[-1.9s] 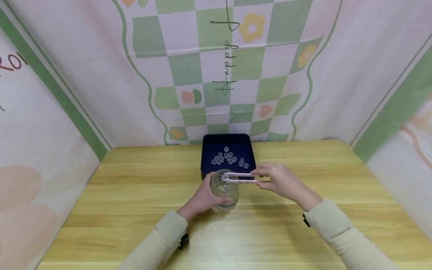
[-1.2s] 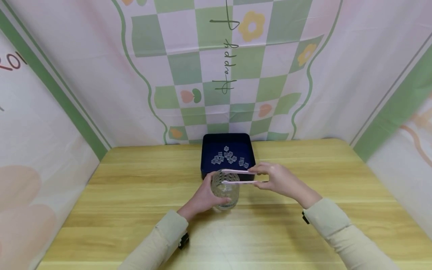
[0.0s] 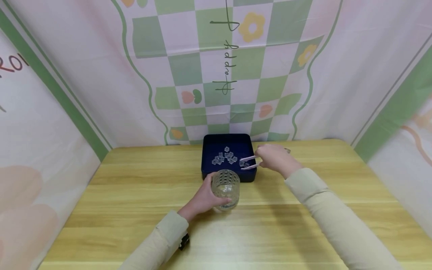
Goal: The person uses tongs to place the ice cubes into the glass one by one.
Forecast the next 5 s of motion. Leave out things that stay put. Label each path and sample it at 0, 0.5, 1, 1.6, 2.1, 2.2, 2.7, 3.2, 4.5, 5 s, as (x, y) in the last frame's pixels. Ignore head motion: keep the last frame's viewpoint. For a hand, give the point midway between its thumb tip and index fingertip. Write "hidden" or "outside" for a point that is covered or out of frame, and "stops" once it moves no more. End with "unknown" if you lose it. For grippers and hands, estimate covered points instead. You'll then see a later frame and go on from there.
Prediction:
pink tongs: (258, 160) (253, 162) (251, 163) stops

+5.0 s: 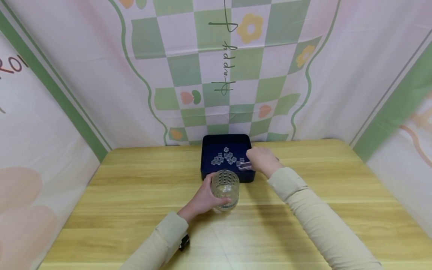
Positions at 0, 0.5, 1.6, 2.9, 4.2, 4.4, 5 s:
pink tongs: (250, 164) (252, 164) (254, 160) (245, 180) (254, 160) (253, 160) (250, 161)
clear ice cube: (243, 167) (241, 165) (238, 159) (226, 187) hidden hidden hidden
right hand: (263, 165) (266, 165) (266, 164) (259, 180) (266, 162) stops

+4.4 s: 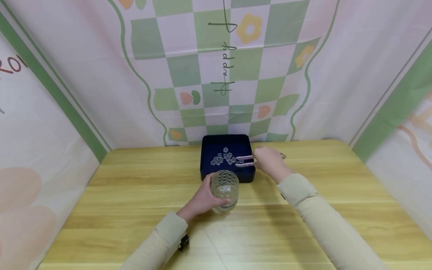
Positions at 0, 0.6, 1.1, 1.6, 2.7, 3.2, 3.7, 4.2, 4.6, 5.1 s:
pink tongs: (252, 160) (250, 161) (249, 163) (251, 161) (241, 171) (241, 178) (242, 178) (241, 178) (241, 170) (249, 157)
clear ice cube: (238, 164) (238, 164) (237, 163) (235, 161) (221, 169) (221, 178) (223, 187) hidden hidden hidden
right hand: (265, 163) (263, 163) (263, 165) (265, 165) (257, 171) (257, 179) (257, 179) (257, 179) (256, 170) (262, 158)

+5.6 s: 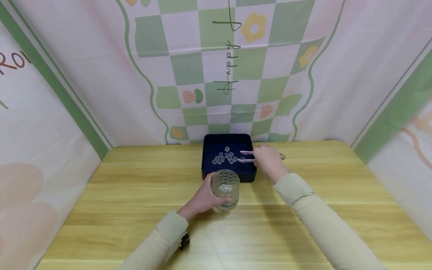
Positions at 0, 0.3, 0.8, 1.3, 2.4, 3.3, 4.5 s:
pink tongs: (254, 156) (252, 158) (248, 158) (249, 160) (253, 156) (244, 176) (244, 162)
clear ice cube: (243, 159) (243, 159) (243, 159) (241, 160) (237, 152) (223, 175) (226, 187)
right hand: (267, 162) (265, 162) (262, 162) (263, 163) (266, 158) (259, 176) (258, 163)

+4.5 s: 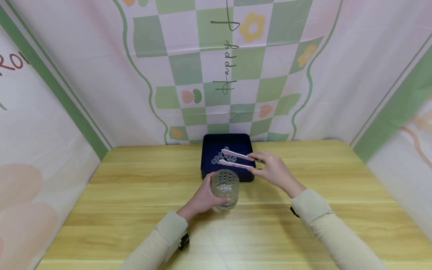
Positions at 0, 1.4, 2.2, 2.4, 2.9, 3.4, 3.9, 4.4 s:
pink tongs: (243, 161) (247, 160) (247, 160) (248, 160) (249, 160) (246, 165) (244, 177) (243, 178)
clear ice cube: (234, 159) (234, 159) (234, 158) (234, 157) (233, 154) (228, 158) (223, 175) (225, 186)
right hand: (257, 162) (260, 163) (260, 164) (260, 163) (262, 163) (261, 168) (259, 178) (258, 180)

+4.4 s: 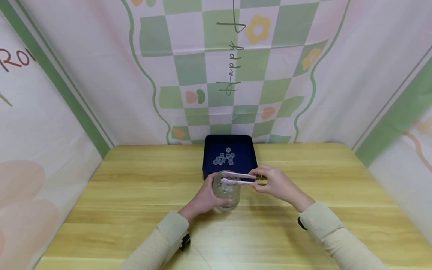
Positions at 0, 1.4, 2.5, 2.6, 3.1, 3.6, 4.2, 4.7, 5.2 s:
pink tongs: (245, 179) (244, 162) (242, 163) (243, 163) (243, 163) (245, 161) (250, 159) (247, 169) (245, 177)
clear ice cube: (231, 163) (231, 163) (230, 161) (231, 161) (231, 161) (232, 158) (235, 154) (229, 163) (225, 173)
right hand: (260, 181) (259, 167) (255, 167) (255, 167) (255, 168) (258, 167) (265, 163) (264, 172) (261, 178)

